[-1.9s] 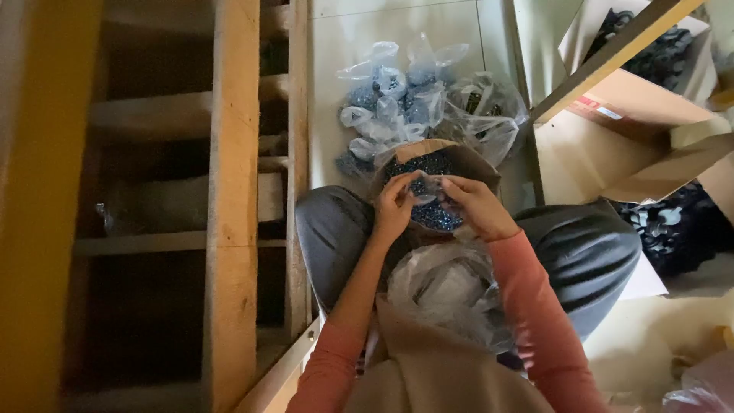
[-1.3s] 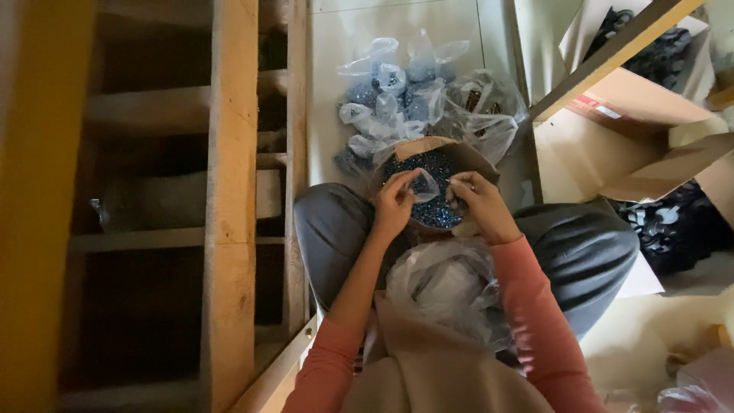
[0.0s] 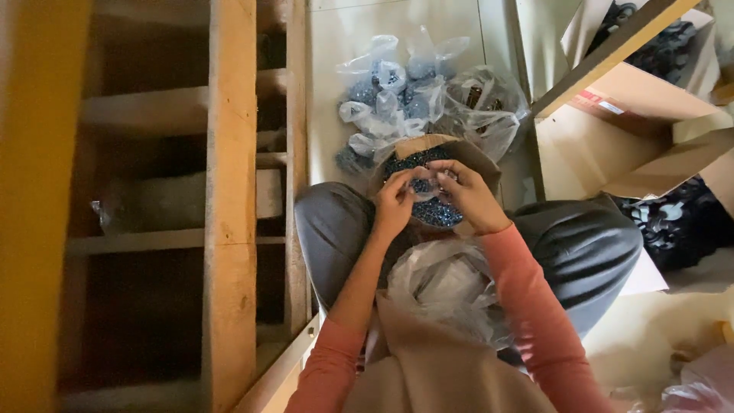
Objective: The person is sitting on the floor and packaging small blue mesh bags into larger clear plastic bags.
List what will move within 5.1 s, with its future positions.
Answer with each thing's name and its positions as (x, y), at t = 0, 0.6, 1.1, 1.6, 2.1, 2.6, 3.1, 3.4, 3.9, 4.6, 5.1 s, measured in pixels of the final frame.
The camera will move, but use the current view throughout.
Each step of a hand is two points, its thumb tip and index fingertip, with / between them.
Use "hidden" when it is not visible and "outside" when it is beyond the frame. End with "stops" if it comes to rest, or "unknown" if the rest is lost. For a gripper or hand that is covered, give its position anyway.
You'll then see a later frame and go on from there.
right hand: (436, 176)/(429, 165) (444, 167)/(437, 163) (447, 181)/(437, 167) (435, 174)/(426, 173) (449, 176)/(435, 169) (442, 182)/(436, 167) (434, 177)/(425, 171) (442, 177)/(441, 166) (444, 180)/(434, 155) (430, 174)/(427, 162) (456, 158)/(441, 153)

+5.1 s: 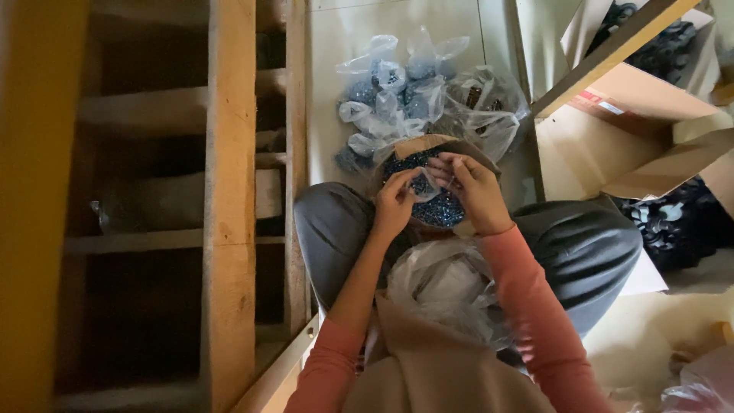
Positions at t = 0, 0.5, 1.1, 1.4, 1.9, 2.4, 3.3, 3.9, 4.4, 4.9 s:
left hand: (409, 188)/(420, 168) (410, 189)/(420, 171) (406, 186)/(417, 165) (406, 178)/(415, 158) (408, 176)/(414, 158) (407, 182)/(414, 161) (405, 188)/(414, 169) (405, 186)/(414, 167) (412, 177)/(416, 173) (401, 164)/(407, 162)
right hand: (456, 159)/(441, 154) (441, 158)/(427, 152) (438, 181)/(440, 168) (438, 223)/(433, 189) (429, 216)/(421, 201) (442, 196)/(439, 188) (425, 177)/(416, 165) (432, 163)/(419, 153) (431, 177)/(435, 172) (443, 169)/(444, 170)

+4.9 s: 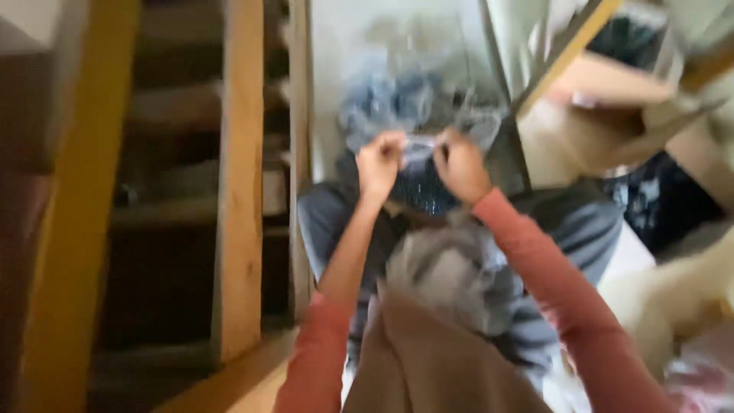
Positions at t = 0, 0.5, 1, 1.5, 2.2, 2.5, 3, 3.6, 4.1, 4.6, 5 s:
handful of small shiny blue pieces: hidden hidden hidden hidden (449, 171) (451, 167) (450, 176) (430, 155) (432, 151) (441, 160) (444, 158)
left hand: (397, 143)/(402, 141) (392, 147)/(399, 143) (391, 149)/(401, 146) (401, 154)/(408, 145) (396, 160)/(406, 142) stops
right hand: (435, 146)/(436, 148) (436, 142)/(440, 150) (407, 203)/(402, 168) (420, 208)/(406, 187) (452, 161)/(440, 163) (455, 162)/(445, 156) (453, 165)/(443, 162) (423, 145)/(421, 140) (420, 147)/(419, 140) (443, 145)/(433, 149) (440, 140)/(429, 138)

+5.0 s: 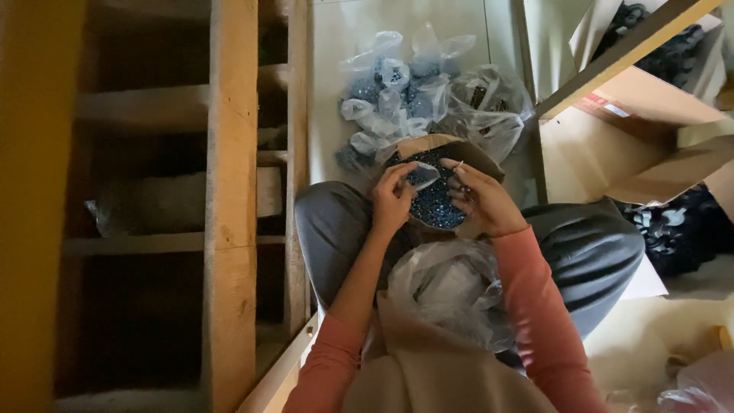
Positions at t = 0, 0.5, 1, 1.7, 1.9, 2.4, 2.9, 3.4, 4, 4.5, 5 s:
right hand: (459, 170)/(445, 162) (448, 180)/(437, 171) (436, 159)/(430, 151) (445, 161)/(434, 157) (426, 163)/(425, 155) (449, 167)/(442, 157) (455, 178)/(444, 162) (438, 162)/(422, 154) (462, 157)/(454, 161) (439, 161)/(435, 158) (425, 163)/(423, 157)

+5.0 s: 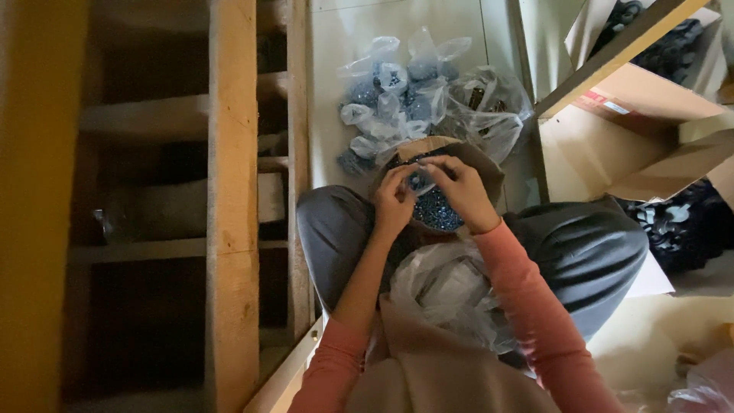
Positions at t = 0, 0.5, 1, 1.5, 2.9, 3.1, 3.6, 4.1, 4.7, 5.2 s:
small clear plastic bag: (421, 180) (424, 179) (422, 179) (422, 183) (411, 88) stops
small clear plastic bag: hidden hidden hidden hidden hidden hidden hidden (496, 343) (491, 313) (471, 237)
left hand: (406, 189)/(416, 164) (405, 188)/(418, 163) (405, 187)/(417, 163) (403, 186)/(416, 168) (418, 196)/(427, 189) (449, 273)/(455, 267) (466, 323)/(466, 309) (465, 349)/(464, 344) (501, 322)/(494, 313) (450, 249)/(451, 255)
right hand: (423, 165)/(421, 160) (448, 163)/(446, 140) (437, 166)/(429, 148) (428, 182)/(433, 181) (500, 193)/(494, 185) (472, 265)/(465, 255) (481, 308)/(496, 305) (550, 329)/(557, 327) (515, 313)/(516, 305) (495, 240)/(485, 237)

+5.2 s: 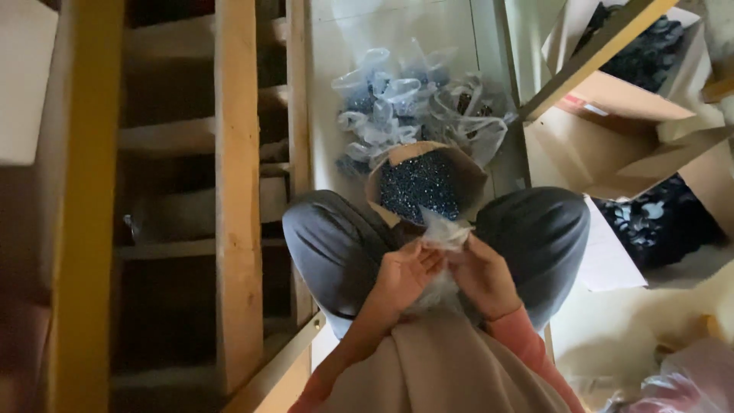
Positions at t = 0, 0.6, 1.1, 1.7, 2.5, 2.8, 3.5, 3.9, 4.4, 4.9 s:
small clear plastic bag: (443, 232) (428, 204) (420, 206) (411, 210) (385, 195) (384, 189) (406, 186) (407, 186) (405, 183) (399, 182)
handful of small shiny blue pieces: hidden hidden hidden hidden hidden hidden (438, 202) (441, 201) (443, 205) (413, 209)
left hand: (426, 243)/(427, 248) (407, 219)/(403, 207) (411, 228)/(408, 201) (399, 222)/(386, 196) (370, 195)/(368, 185) (378, 200)/(373, 177) (385, 185)/(387, 173) (386, 183)/(382, 177) (393, 186)/(398, 178) (388, 189)/(395, 170)
right hand: (462, 234)/(452, 232) (439, 213)/(427, 215) (423, 228)/(423, 204) (422, 226)/(422, 207) (399, 209)/(402, 180) (396, 207)/(411, 197) (446, 187)/(433, 191) (447, 188)/(441, 186) (443, 185)/(437, 193) (414, 184)/(408, 188)

